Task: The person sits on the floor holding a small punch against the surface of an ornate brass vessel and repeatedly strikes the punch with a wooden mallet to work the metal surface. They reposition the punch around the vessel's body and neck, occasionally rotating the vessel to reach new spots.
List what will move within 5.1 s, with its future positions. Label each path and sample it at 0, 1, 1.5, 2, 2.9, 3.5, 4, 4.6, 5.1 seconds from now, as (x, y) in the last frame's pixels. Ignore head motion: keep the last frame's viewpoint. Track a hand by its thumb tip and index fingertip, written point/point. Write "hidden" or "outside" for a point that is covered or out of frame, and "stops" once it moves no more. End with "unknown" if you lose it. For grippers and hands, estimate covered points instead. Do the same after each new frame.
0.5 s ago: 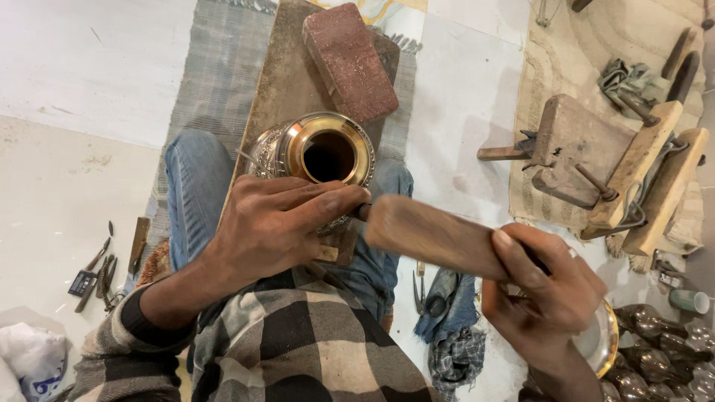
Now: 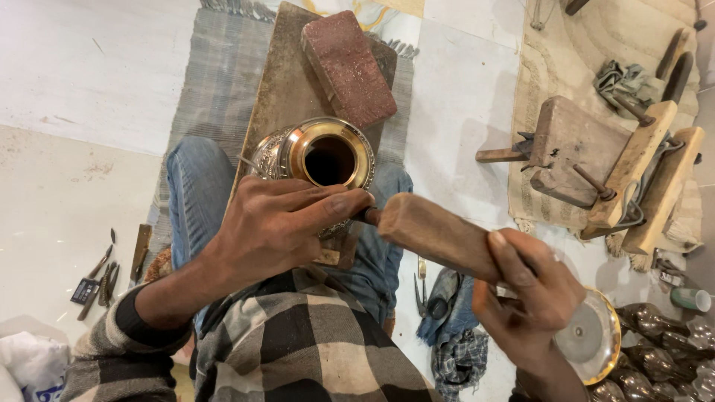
wooden mallet: (469, 246) (515, 247) (498, 228) (453, 237) (467, 247) (472, 242) (462, 248) (473, 253) (555, 266)
small dark punch: (366, 214) (377, 204) (382, 200) (335, 183) (348, 211) (356, 212) (355, 214) (367, 218) (375, 206)
left hand: (325, 207)/(361, 196) (322, 206)/(368, 182) (316, 222)/(373, 181) (310, 194)/(333, 169) (304, 203)/(351, 190) (321, 204)/(354, 193) (323, 207)/(360, 199) (329, 201)/(360, 201) (332, 203)/(373, 188)
right hand: (484, 277)/(511, 236) (481, 264)/(523, 235) (495, 248)/(529, 191) (428, 235)/(429, 230) (492, 256)/(508, 241) (490, 276)/(502, 247) (474, 263)/(489, 251) (471, 281)/(491, 252) (472, 249)/(490, 251)

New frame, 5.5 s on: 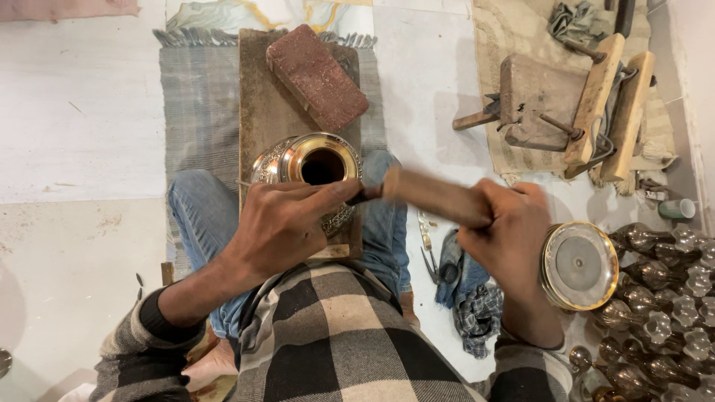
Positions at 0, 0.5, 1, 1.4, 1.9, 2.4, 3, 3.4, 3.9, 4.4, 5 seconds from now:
wooden mallet: (450, 201) (465, 195) (459, 217) (493, 231) (464, 229) (450, 222) (448, 192) (437, 197) (472, 231) (476, 237) (452, 240)
small dark punch: (362, 195) (345, 212) (349, 215) (354, 217) (354, 221) (359, 219) (348, 200) (335, 203) (341, 219) (343, 221) (346, 228)
left hand: (315, 205)/(354, 184) (294, 210)/(338, 193) (311, 208)/(340, 199) (324, 211)/(346, 201) (324, 214)/(347, 205) (320, 212)/(350, 201) (304, 202)/(344, 183) (297, 198)/(334, 189) (312, 214)/(337, 205) (321, 215)/(340, 203) (315, 212)/(341, 205)
right hand: (458, 212)/(472, 205) (440, 210)/(449, 207) (460, 218)/(465, 203) (464, 229)/(470, 209) (453, 227)/(462, 223) (455, 236)/(463, 221) (460, 217)/(468, 201) (431, 214)/(441, 205) (457, 218)/(459, 201) (451, 223)/(458, 211) (442, 225)/(454, 218)

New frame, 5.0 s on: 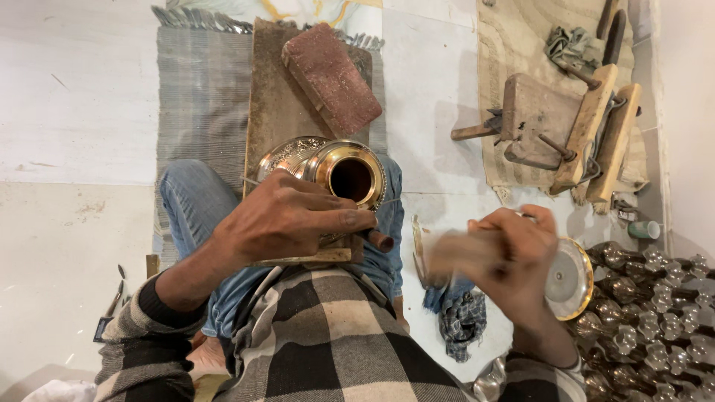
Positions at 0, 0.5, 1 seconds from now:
wooden mallet: (471, 254) (485, 259) (585, 249)
small dark punch: (373, 237) (378, 238) (377, 217)
left hand: (340, 219)/(372, 215) (348, 222)/(377, 219) (322, 208)/(369, 202)
right hand: (462, 239)/(476, 233) (466, 239)/(477, 237) (469, 224)/(482, 218)

